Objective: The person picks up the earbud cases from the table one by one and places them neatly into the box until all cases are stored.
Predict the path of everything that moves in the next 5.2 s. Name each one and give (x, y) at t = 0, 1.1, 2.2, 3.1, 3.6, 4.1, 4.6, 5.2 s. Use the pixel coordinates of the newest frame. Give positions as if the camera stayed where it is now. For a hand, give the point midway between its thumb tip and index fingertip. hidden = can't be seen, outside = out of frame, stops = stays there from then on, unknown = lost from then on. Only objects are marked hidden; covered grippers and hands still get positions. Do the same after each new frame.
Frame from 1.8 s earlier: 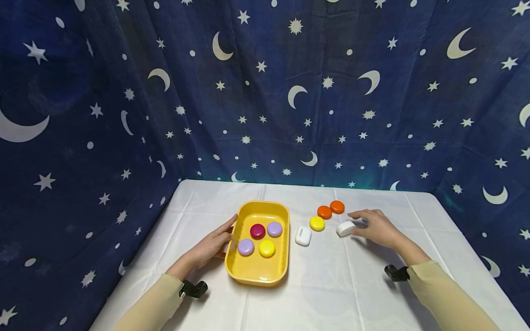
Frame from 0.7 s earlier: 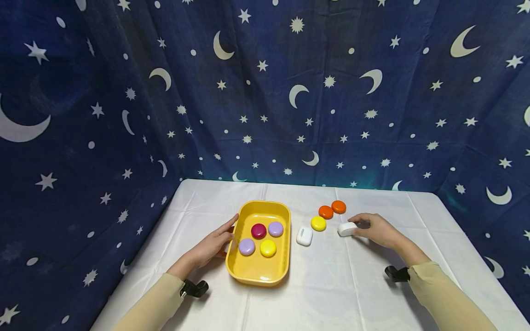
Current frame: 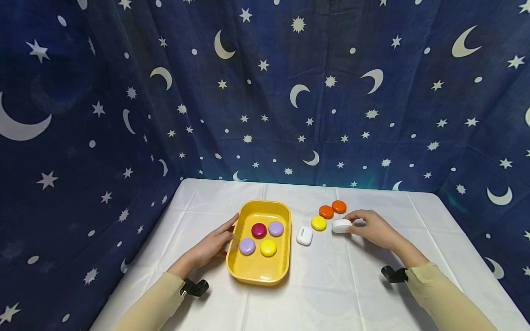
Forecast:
white oval earbud case: (342, 226) (283, 230) (272, 259) stops
right hand: (347, 225) (289, 230) (269, 234) (301, 217) (319, 216) (338, 214) (344, 209) (343, 205)

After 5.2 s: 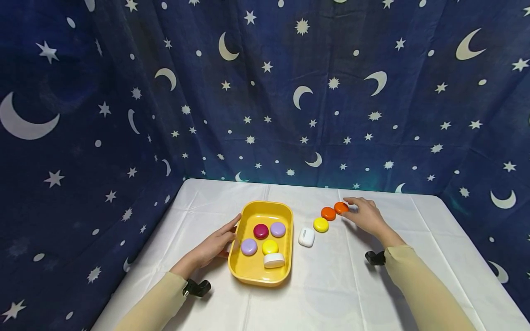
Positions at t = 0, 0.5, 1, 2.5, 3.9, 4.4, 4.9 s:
orange round earbud case: (341, 209) (342, 209) (341, 208) (320, 204) (283, 237) stops
right hand: (346, 207) (346, 209) (345, 210) (322, 205) (287, 226) (296, 220) (308, 218)

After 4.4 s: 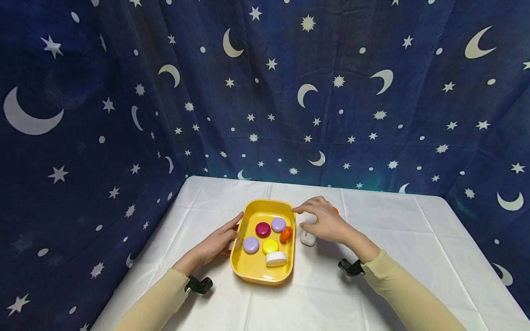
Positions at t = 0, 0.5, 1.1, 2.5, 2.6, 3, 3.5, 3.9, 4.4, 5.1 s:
orange round earbud case: (335, 211) (335, 211) (335, 211) (335, 211) (335, 211) (335, 211) (331, 212) (331, 213) (335, 206) (302, 209)
right hand: (299, 219) (311, 217) (333, 207) (337, 210) (337, 211) (335, 213) (334, 214) (333, 214) (338, 207) (305, 212)

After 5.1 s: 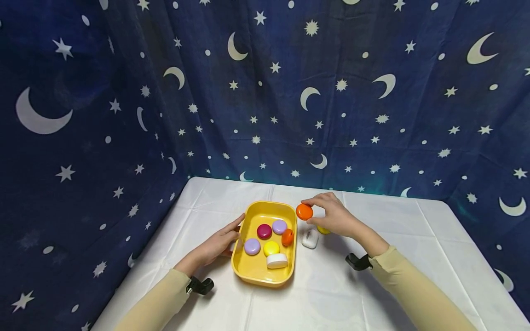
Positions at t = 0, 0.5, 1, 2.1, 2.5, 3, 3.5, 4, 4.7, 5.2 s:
orange round earbud case: (304, 211) (285, 224) (274, 236) stops
yellow round earbud case: (323, 230) (323, 230) (323, 230) (323, 230) (323, 230) (323, 230) (323, 230) (325, 226) (325, 224) (315, 212)
right hand: (307, 214) (287, 226) (285, 227) (311, 217) (325, 218) (329, 219) (328, 222) (325, 226) (326, 225) (316, 214)

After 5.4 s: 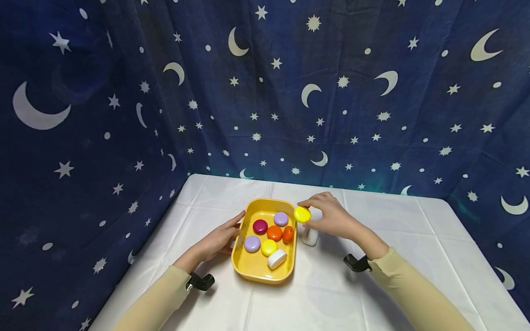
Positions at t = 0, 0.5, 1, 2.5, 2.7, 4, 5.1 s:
yellow round earbud case: (302, 214) (272, 238) (260, 254) (256, 267) stops
right hand: (302, 217) (272, 242) (261, 253) (305, 219) (309, 218) (320, 224) (314, 236)

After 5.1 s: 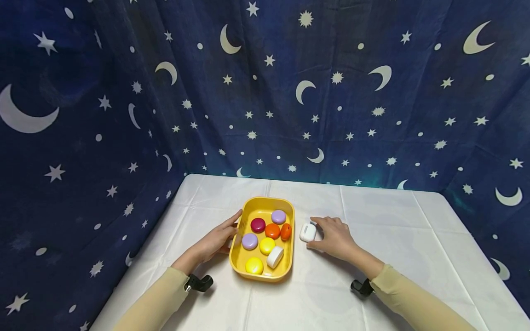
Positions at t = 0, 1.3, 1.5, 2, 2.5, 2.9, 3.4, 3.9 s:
white rectangular earbud case: (308, 233) (308, 232) (309, 228) (311, 211) (289, 215) (273, 225) (261, 237) (259, 251)
right hand: (311, 233) (310, 235) (311, 230) (313, 213) (291, 217) (274, 228) (262, 238) (268, 234)

